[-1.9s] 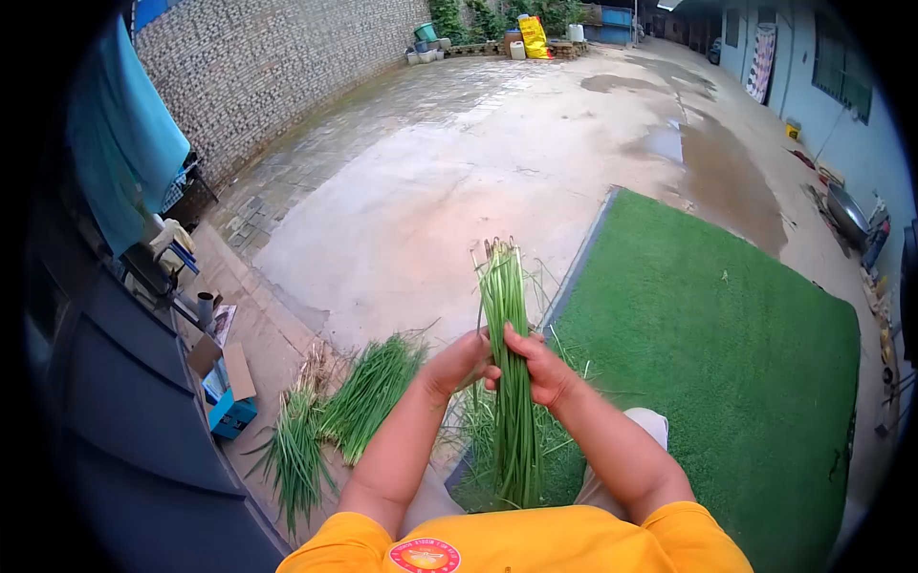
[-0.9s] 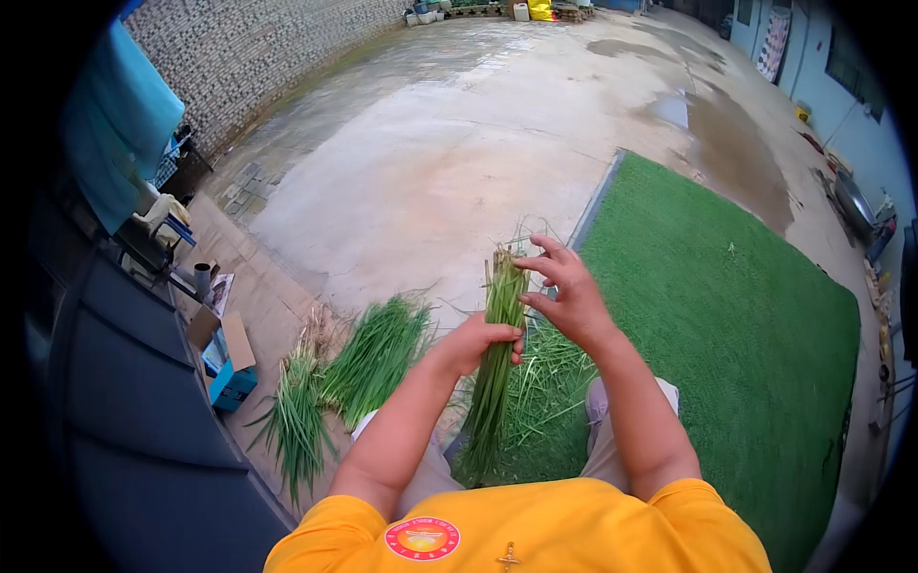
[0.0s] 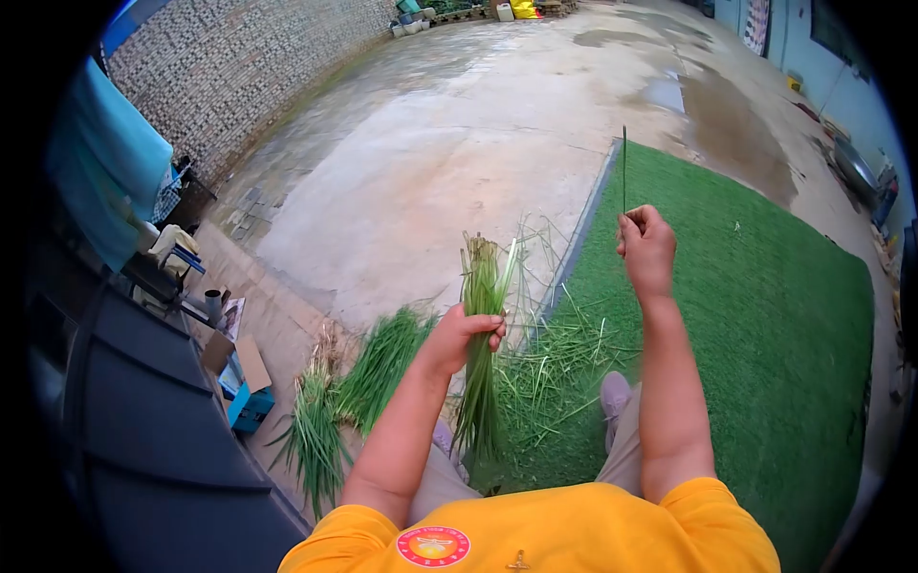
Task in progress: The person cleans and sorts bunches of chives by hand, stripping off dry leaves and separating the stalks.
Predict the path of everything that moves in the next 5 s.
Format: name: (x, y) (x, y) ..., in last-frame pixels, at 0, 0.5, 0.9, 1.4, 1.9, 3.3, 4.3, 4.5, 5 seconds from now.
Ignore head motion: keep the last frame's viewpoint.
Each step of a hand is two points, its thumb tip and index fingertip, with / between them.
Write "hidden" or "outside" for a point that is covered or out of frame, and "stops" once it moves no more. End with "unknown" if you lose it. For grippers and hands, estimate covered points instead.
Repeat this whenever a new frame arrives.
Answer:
large bunch of green chives: (480, 341) (503, 324) (502, 338) (474, 307) (504, 312) (477, 326) (477, 340) (478, 338) (488, 344)
small bunch of chive stalks: hidden hidden hidden hidden hidden (519, 282) (518, 308) stops
left hand: (498, 318)/(500, 315) (524, 327)/(522, 311) (526, 324)/(524, 310) (481, 315)/(474, 302) (501, 323)/(494, 308) (495, 304)/(492, 295) (497, 315)/(502, 307) (498, 313)/(501, 305) (513, 323)/(513, 310)
right hand: (626, 217)/(628, 224) (517, 298)/(525, 288) (529, 270)/(528, 279) (566, 257)/(563, 253) (546, 245)/(552, 254) (564, 237)/(558, 241) (529, 266)/(529, 272) (528, 269)/(529, 274) (530, 262)/(529, 268)

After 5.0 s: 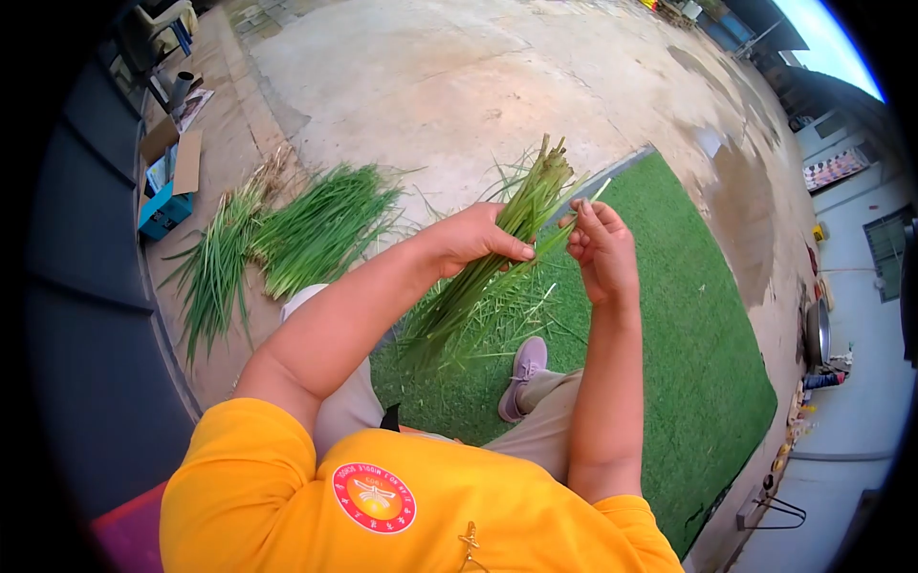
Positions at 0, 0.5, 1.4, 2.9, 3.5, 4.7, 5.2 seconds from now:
large bunch of green chives: (491, 258) (456, 246) (444, 252) (500, 251) (494, 260) (479, 250) (478, 254)
small bunch of chive stalks: (545, 246) (600, 234) (574, 289) (604, 306) (572, 307) (550, 273) (556, 289)
left hand: (534, 252)/(535, 238) (500, 233)/(503, 220) (470, 228)/(479, 217) (537, 250)/(532, 241) (529, 245)/(528, 242) (513, 259)/(507, 255) (510, 254)/(510, 250)
right hand: (584, 204)/(577, 209) (677, 224)/(671, 225) (588, 200)/(579, 201) (618, 232)/(614, 241) (551, 249)/(552, 244) (513, 269)/(524, 271) (526, 253)/(528, 238)

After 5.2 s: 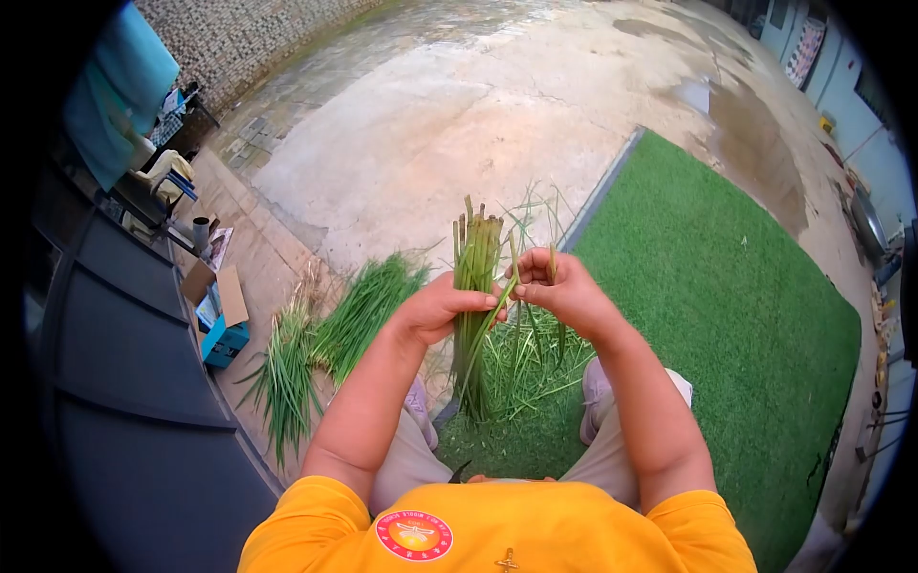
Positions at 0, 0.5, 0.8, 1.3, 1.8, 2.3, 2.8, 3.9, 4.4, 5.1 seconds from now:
large bunch of green chives: (472, 308) (477, 319) (455, 304) (479, 280) (446, 312) (449, 289) (474, 311) (412, 298) (487, 312) (480, 326)
small bunch of chive stalks: (556, 312) (549, 319) (544, 322) (540, 324) (534, 322) (558, 308) (587, 286) (648, 284) (554, 321) (561, 296)
left hand: (497, 298)/(501, 294) (499, 294)/(503, 291) (476, 272)/(475, 274) (500, 296)/(497, 282) (472, 301)/(471, 299) (480, 273)/(484, 260) (505, 306)/(507, 298) (412, 245)/(416, 243) (509, 290)/(514, 285) (508, 305)/(514, 306)
right hand: (516, 291)/(515, 276) (511, 287)/(504, 277) (513, 282)/(512, 279) (512, 277)/(508, 268) (519, 298)/(526, 291) (557, 238)/(548, 237) (627, 207)/(605, 213) (715, 213)/(695, 212) (509, 263)/(514, 263) (564, 228)/(567, 230)

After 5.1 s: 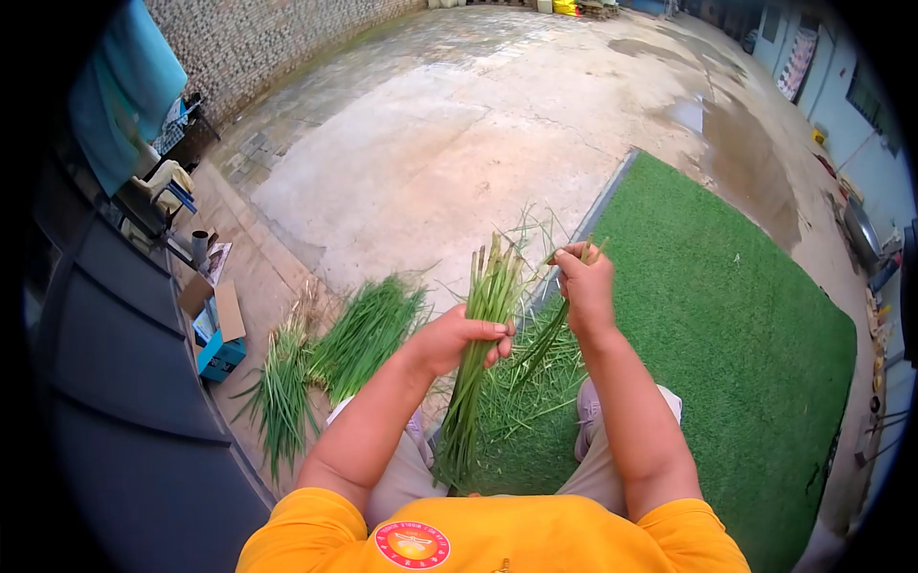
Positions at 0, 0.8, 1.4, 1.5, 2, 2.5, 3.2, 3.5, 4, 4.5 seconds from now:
large bunch of green chives: (476, 348) (484, 349) (477, 345) (473, 344) (481, 345) (484, 323) (382, 323) (411, 313) (475, 333) (466, 334)
small bunch of chive stalks: (555, 318) (551, 331) (604, 309) (589, 295) (548, 341) (556, 328) (639, 303) (603, 317) (545, 336) (530, 339)
left hand: (503, 327)/(509, 328) (512, 330)/(517, 327) (498, 328)/(508, 320) (492, 323)/(503, 316) (501, 325)/(513, 319) (492, 296)/(504, 287) (366, 259)/(367, 264) (427, 276)/(430, 274) (510, 314)/(510, 304) (492, 305)/(495, 306)
right hand: (557, 253)/(560, 254) (512, 289)/(525, 283) (574, 255)/(583, 261) (553, 275)/(565, 275) (517, 283)/(519, 287) (531, 271)/(532, 276) (690, 233)/(687, 237) (616, 244)/(613, 250) (527, 276)/(530, 281) (512, 274)/(520, 282)

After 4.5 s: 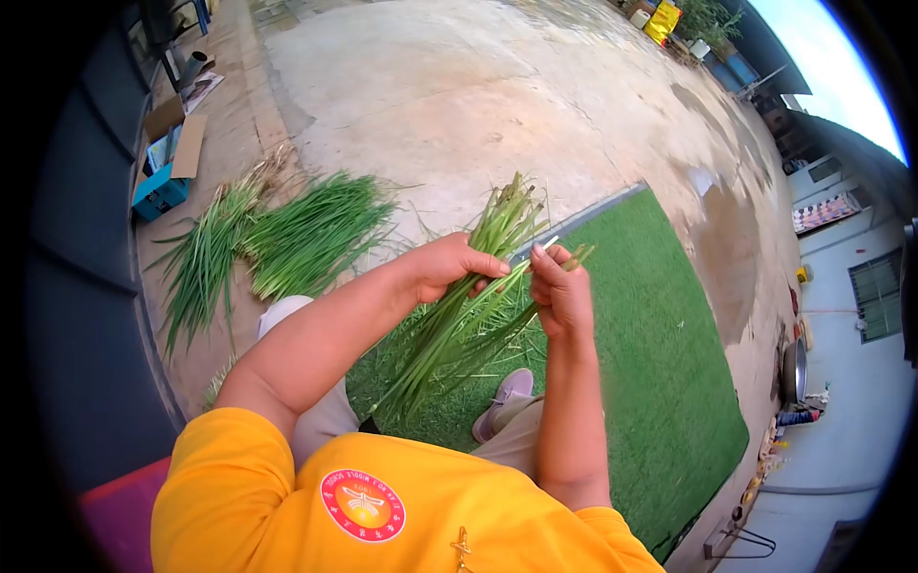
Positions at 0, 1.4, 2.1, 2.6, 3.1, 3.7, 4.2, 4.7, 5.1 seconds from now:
large bunch of green chives: (465, 284) (463, 286) (433, 258) (437, 249) (473, 290) (404, 224) (334, 187) (451, 231) (427, 230)
small bunch of chive stalks: (524, 318) (552, 320) (572, 295) (556, 310) (538, 320) (603, 311) (598, 313) (571, 314) (574, 318)
left hand: (507, 268)/(506, 270) (503, 294)/(507, 282) (465, 253)/(470, 254) (471, 228)/(478, 223) (510, 292)/(511, 284) (435, 204)/(436, 204) (348, 130)/(351, 124) (493, 218)/(494, 213) (474, 226)/(476, 218)
right hand: (537, 248)/(540, 258) (568, 252)/(568, 260) (560, 269)/(560, 272) (586, 253)/(568, 252) (533, 254)/(529, 251) (673, 272)/(666, 268) (668, 264)/(659, 264) (620, 261)/(612, 254) (622, 271)/(617, 252)

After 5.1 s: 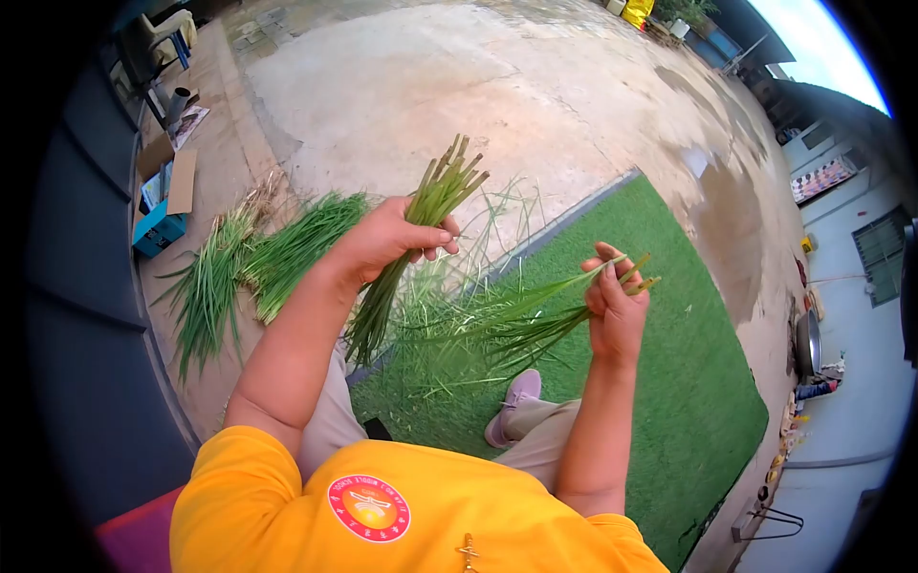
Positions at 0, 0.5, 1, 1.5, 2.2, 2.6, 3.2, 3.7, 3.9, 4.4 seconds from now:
large bunch of green chives: (404, 246) (486, 297) (470, 312) (459, 306) (460, 303) (429, 270) (376, 236) (466, 274) (436, 263) (480, 313)
small bunch of chive stalks: (562, 318) (552, 313) (566, 322) (570, 331) (544, 333) (539, 338) (520, 332) (512, 337) (524, 343) (541, 317)
left hand: (449, 237)/(453, 229) (509, 323)/(512, 314) (515, 314)/(514, 307) (503, 311)/(498, 304) (500, 305)/(496, 301) (465, 276)/(463, 272) (422, 208)/(422, 203) (512, 271)/(503, 275) (467, 208)/(460, 216) (519, 311)/(514, 306)
right hand: (607, 265)/(600, 246) (588, 266)/(582, 247) (610, 271)/(604, 252) (596, 269)/(585, 257) (534, 295)/(534, 282) (521, 309)/(520, 293) (497, 311)/(491, 300) (494, 290)/(488, 299) (518, 281)/(508, 290) (586, 261)/(575, 262)

